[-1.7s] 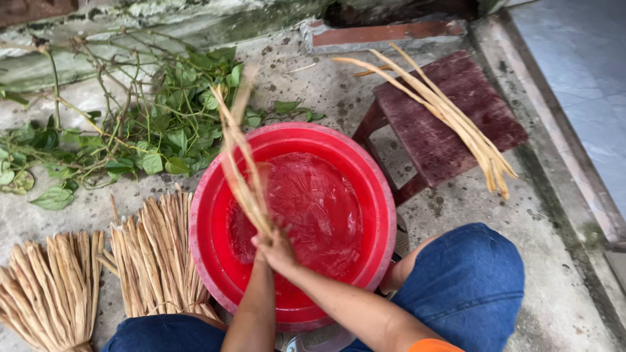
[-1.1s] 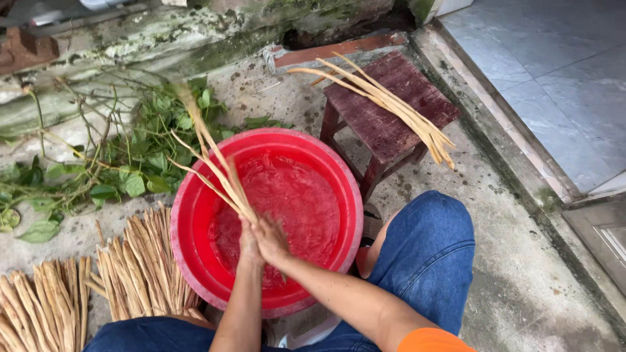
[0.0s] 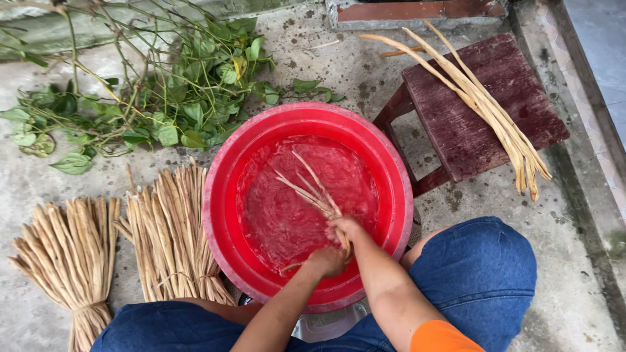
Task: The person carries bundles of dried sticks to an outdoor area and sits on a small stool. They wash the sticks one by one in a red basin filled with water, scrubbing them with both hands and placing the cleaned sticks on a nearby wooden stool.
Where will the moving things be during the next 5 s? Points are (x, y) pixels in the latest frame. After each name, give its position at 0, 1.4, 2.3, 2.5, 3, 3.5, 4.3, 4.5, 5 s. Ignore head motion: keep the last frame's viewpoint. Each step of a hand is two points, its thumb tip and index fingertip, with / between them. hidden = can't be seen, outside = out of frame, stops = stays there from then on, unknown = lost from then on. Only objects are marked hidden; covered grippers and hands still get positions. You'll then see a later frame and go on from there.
small bunch of dried tan sticks: (331, 210) (269, 192) (291, 184) (271, 191) (292, 189) (319, 191) (257, 171) (278, 173) (270, 179)
left hand: (349, 260)/(348, 251) (233, 162)/(266, 137) (272, 157)/(299, 138) (254, 159)/(275, 132) (287, 158)/(316, 180) (322, 179)/(332, 193) (238, 161)/(277, 151) (267, 160)/(302, 153) (254, 167)/(291, 154)
right hand: (311, 214)/(312, 217) (255, 183)/(261, 141) (272, 165)/(275, 124) (257, 187)/(257, 139) (283, 144)/(277, 113) (331, 118)/(313, 119) (255, 193)/(258, 160) (275, 168)/(275, 138) (271, 183)/(267, 148)

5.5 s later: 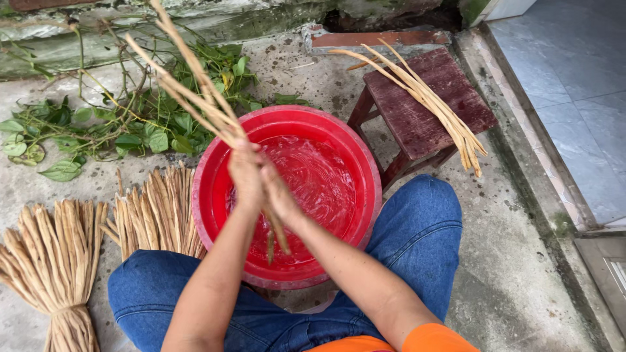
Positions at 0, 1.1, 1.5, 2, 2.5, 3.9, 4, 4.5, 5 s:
small bunch of dried tan sticks: (233, 135) (261, 129) (248, 127) (209, 128) (275, 130) (274, 135) (274, 140) (275, 132) (291, 156)
left hand: (239, 133)/(259, 145) (255, 140)/(278, 132) (245, 140)/(269, 126) (226, 120)/(222, 114) (279, 148)/(292, 163) (279, 164)/(289, 155) (271, 159)/(285, 152) (281, 159)/(294, 152) (290, 170)/(300, 194)
right hand: (259, 153)/(251, 137) (262, 144)/(268, 114) (256, 147)/(256, 118) (282, 145)/(264, 143) (277, 137)/(261, 136) (278, 141)/(284, 119) (272, 143)/(272, 124) (278, 142)/(282, 120) (276, 143)/(268, 140)

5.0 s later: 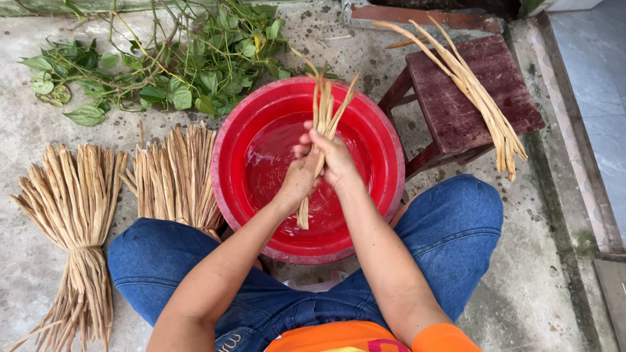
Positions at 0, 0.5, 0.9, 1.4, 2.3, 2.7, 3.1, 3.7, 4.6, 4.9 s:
small bunch of dried tan sticks: (320, 132) (320, 132) (301, 147) (315, 130) (292, 138) (330, 169) (279, 141) (288, 167) (321, 169) (297, 163)
left hand: (316, 147)/(323, 173) (304, 174)/(308, 168) (312, 174)/(313, 190) (306, 170)/(312, 169) (293, 153)/(301, 179) (330, 199)/(325, 197) (280, 176)/(276, 164) (306, 205)/(298, 199) (302, 184)/(300, 177) (305, 171)/(305, 184)
right hand: (308, 116)/(299, 112) (388, 63)/(351, 65) (282, 129)/(274, 118) (372, 86)/(305, 79) (321, 122)/(282, 108) (320, 114)/(308, 119) (332, 153)/(333, 161) (283, 188)/(297, 179) (372, 136)/(341, 137) (277, 149)/(274, 146)

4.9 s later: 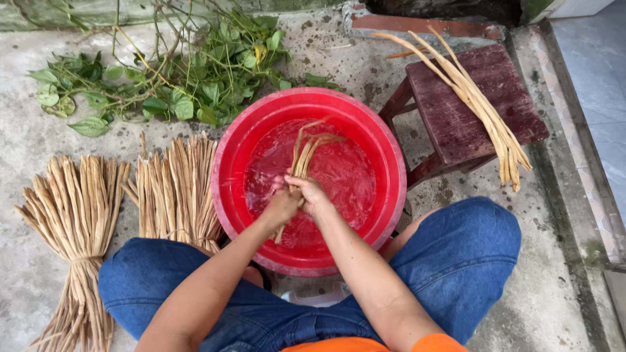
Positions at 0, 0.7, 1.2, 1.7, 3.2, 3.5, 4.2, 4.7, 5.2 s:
small bunch of dried tan sticks: (298, 174) (286, 154) (327, 190) (283, 172) (334, 202) (294, 163) (281, 158) (294, 187) (292, 179)
left hand: (307, 181)/(307, 194) (285, 174)/(293, 172) (311, 210)/(313, 208) (286, 184)/(288, 195) (322, 232)/(316, 228) (294, 199)/(295, 195) (271, 190)/(268, 182) (297, 208)/(294, 212) (320, 224)/(320, 227)
right hand: (279, 160)/(276, 157) (326, 133)/(283, 134) (338, 128)/(327, 137) (309, 143)/(267, 149) (345, 146)/(336, 147) (281, 152)/(273, 147) (335, 175)/(334, 176) (328, 174)/(329, 174) (286, 192)/(287, 190)

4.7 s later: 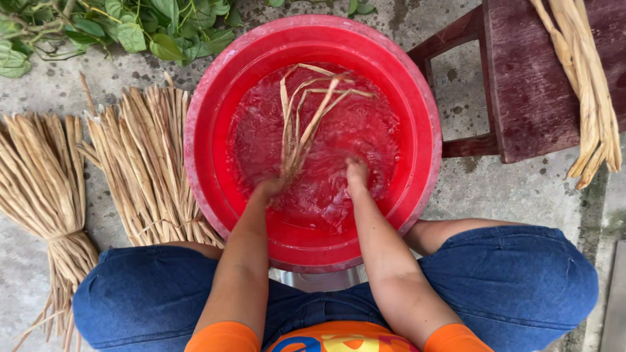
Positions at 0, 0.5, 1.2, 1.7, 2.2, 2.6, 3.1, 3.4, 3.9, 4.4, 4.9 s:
small bunch of dried tan sticks: (295, 142) (294, 144) (303, 162) (342, 194) (284, 166) (335, 176) (295, 159) (287, 157) (268, 159) (237, 153) (192, 154)
left hand: (299, 169)/(296, 171) (327, 195)/(327, 196) (286, 188)/(288, 187) (329, 240)/(325, 221) (288, 179)/(287, 194) (306, 219)/(307, 205) (287, 186)/(295, 181) (293, 192)/(293, 181) (261, 199)/(264, 201) (217, 220)/(220, 213) (215, 197)/(218, 190)
right hand: (340, 139)/(340, 133) (288, 169)/(289, 160) (374, 128)/(330, 120) (361, 125)/(349, 123) (280, 169)/(260, 144) (389, 114)/(358, 116) (331, 150)/(325, 122) (332, 152)/(330, 137) (374, 120)/(365, 119) (466, 100)/(451, 96) (388, 133)/(368, 127)

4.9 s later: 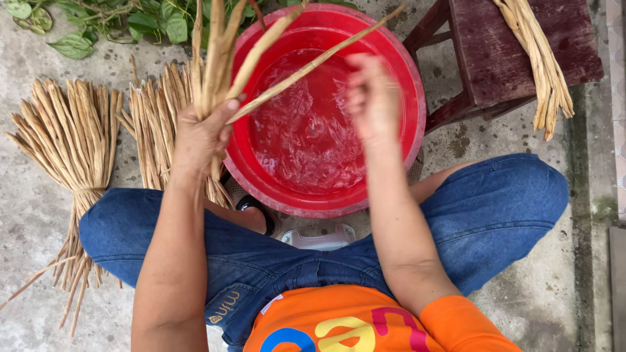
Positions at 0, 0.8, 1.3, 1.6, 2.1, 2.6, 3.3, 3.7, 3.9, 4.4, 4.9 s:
small bunch of dried tan sticks: (225, 66) (262, 93) (235, 84) (254, 97) (255, 100) (247, 112) (271, 122) (263, 135) (258, 131) (279, 122) (280, 143)
left hand: (237, 106)/(240, 105) (247, 142)/(251, 142) (233, 124)/(245, 112) (250, 118)/(270, 125) (264, 127)/(265, 134) (235, 125)/(248, 138) (267, 146)/(260, 168) (243, 161)/(234, 182) (239, 156)/(238, 163) (275, 141)/(275, 153) (270, 159)/(274, 165)
right hand: (375, 66)/(360, 65) (401, 51)/(390, 55) (434, 59)/(427, 53) (287, 101)/(277, 104) (297, 92)/(297, 96) (374, 66)/(359, 65) (322, 81)/(317, 82) (417, 63)/(407, 64) (432, 71)/(425, 68) (280, 114)/(273, 112) (352, 72)/(347, 72)

